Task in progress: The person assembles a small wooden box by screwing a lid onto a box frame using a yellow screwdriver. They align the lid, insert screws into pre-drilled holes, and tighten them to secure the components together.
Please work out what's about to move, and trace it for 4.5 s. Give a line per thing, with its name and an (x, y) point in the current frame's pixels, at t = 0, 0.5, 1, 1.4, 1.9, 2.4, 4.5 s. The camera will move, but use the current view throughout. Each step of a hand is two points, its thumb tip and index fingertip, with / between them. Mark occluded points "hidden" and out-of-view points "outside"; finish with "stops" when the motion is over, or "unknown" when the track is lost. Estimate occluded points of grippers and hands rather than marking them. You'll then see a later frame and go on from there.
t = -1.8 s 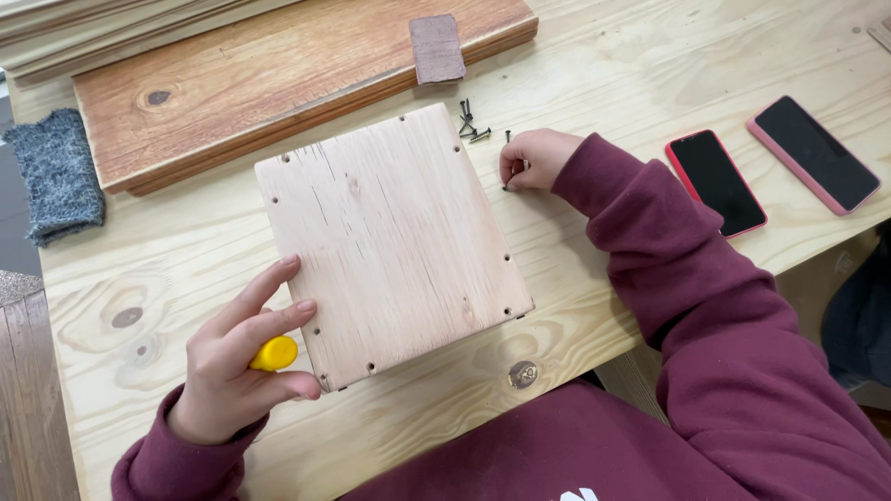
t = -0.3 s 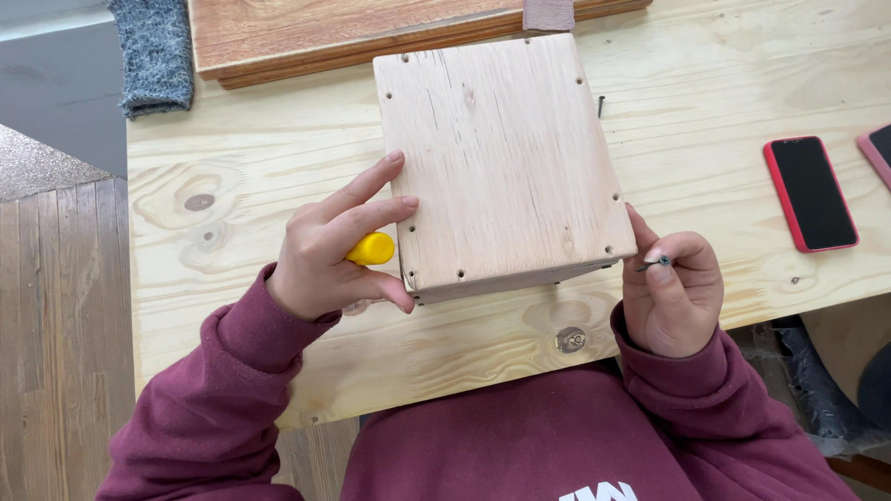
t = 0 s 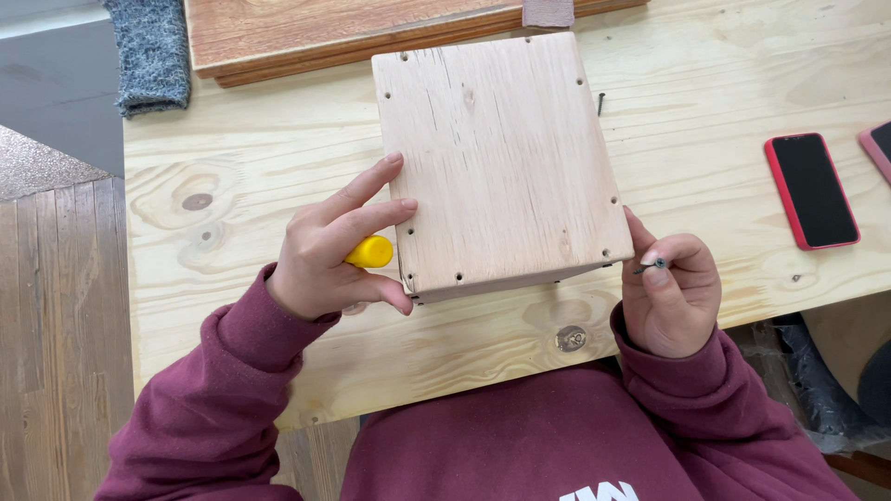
yellow screwdriver: (369, 252) (370, 253) (365, 252) (368, 253) (363, 255) (366, 252) (498, 200)
small dark screw: (651, 264) (648, 264) (657, 260) (651, 263) (643, 268) (642, 254) (614, 258)
left hand: (409, 309)/(406, 208) (408, 309)/(407, 208) (400, 308)/(397, 205) (401, 308)/(398, 205) (398, 309)/(395, 209) (403, 309)/(398, 207) (431, 199)/(453, 107)
right hand: (652, 267)/(653, 260) (650, 265)/(650, 258) (653, 262)/(655, 260) (646, 263)/(648, 262) (641, 274)/(641, 268) (636, 257)/(642, 255) (561, 300)/(607, 243)

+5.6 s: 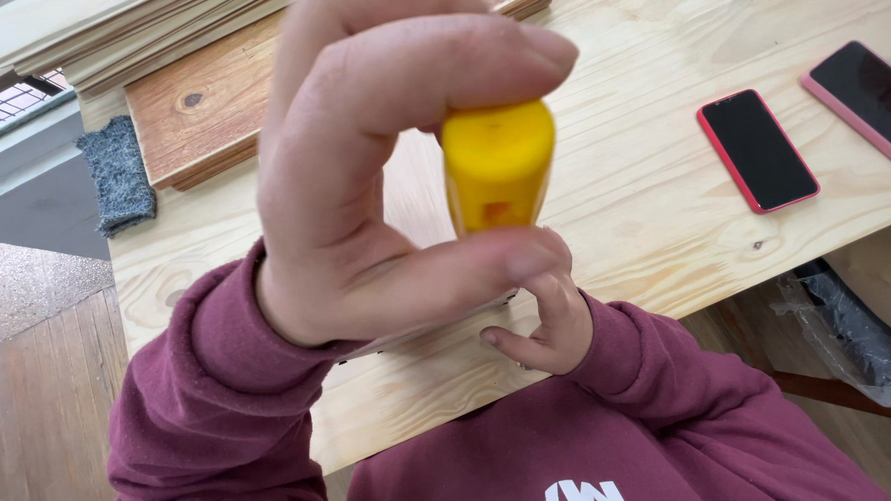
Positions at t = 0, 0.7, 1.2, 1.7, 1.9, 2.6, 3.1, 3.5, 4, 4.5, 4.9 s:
yellow screwdriver: (497, 174) (459, 228) (459, 200) (449, 146) (446, 142) (444, 160) (443, 145) (437, 142) (437, 149) (416, 199) (400, 197)
left hand: (537, 241)/(501, 71) (409, 223)/(471, 120) (453, 235)/(470, 88) (482, 170)/(412, 26) (473, 167)/(401, 31) (491, 206)/(416, 47) (486, 171)/(418, 40) (466, 163)/(403, 45) (539, 167)/(512, 82) (440, 262)/(431, 237) (433, 322)/(427, 302)
right hand: (490, 330)/(506, 270) (489, 334)/(507, 274) (500, 308)/(501, 270) (498, 299)/(504, 250) (500, 298)/(508, 246) (506, 296)/(505, 254) (508, 295)/(501, 254) (506, 286)/(500, 250) (496, 286)/(489, 246) (491, 268)/(484, 227) (489, 268)/(482, 227)

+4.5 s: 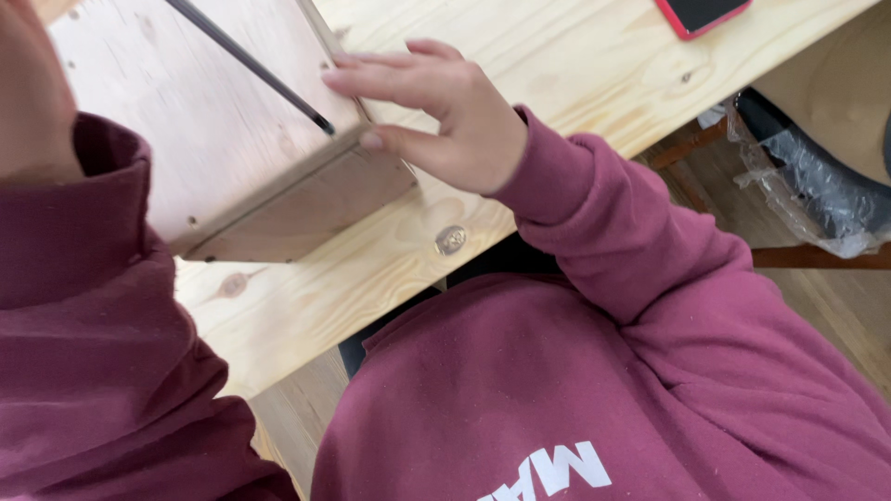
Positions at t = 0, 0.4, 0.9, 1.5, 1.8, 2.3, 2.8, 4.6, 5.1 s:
yellow screwdriver: (244, 58) (227, 60) (301, 43) (160, 19) (222, 148) (114, 71) hidden outside outside
left hand: (304, 142)/(280, 109) (322, 220)/(308, 197) (272, 237)/(265, 221) outside outside unknown
right hand: (361, 139)/(330, 79) (356, 136)/(326, 79) (364, 119)/(338, 80) (365, 122)/(336, 85) (366, 138)/(341, 91) (383, 125)/(354, 84) (391, 133)/(368, 88) (430, 114)/outside outside

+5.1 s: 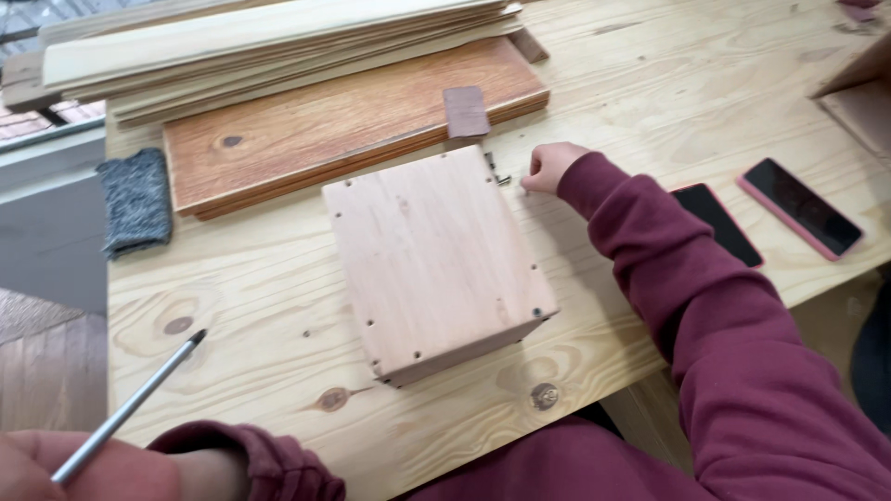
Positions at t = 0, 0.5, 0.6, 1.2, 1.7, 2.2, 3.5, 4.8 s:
yellow screwdriver: (96, 445) (50, 405) (45, 402) (34, 392) outside (100, 258) (173, 303) (178, 265)
small dark screw: (526, 191) (488, 226) (477, 236) (361, 342) stops
right hand: (526, 183)/(536, 180) (522, 180)/(526, 180) (522, 160)/(524, 162) (375, 338)/(375, 339) (452, 323)/(443, 273) (508, 349)/(480, 281) (498, 338)/(477, 277) (489, 331)/(478, 278)

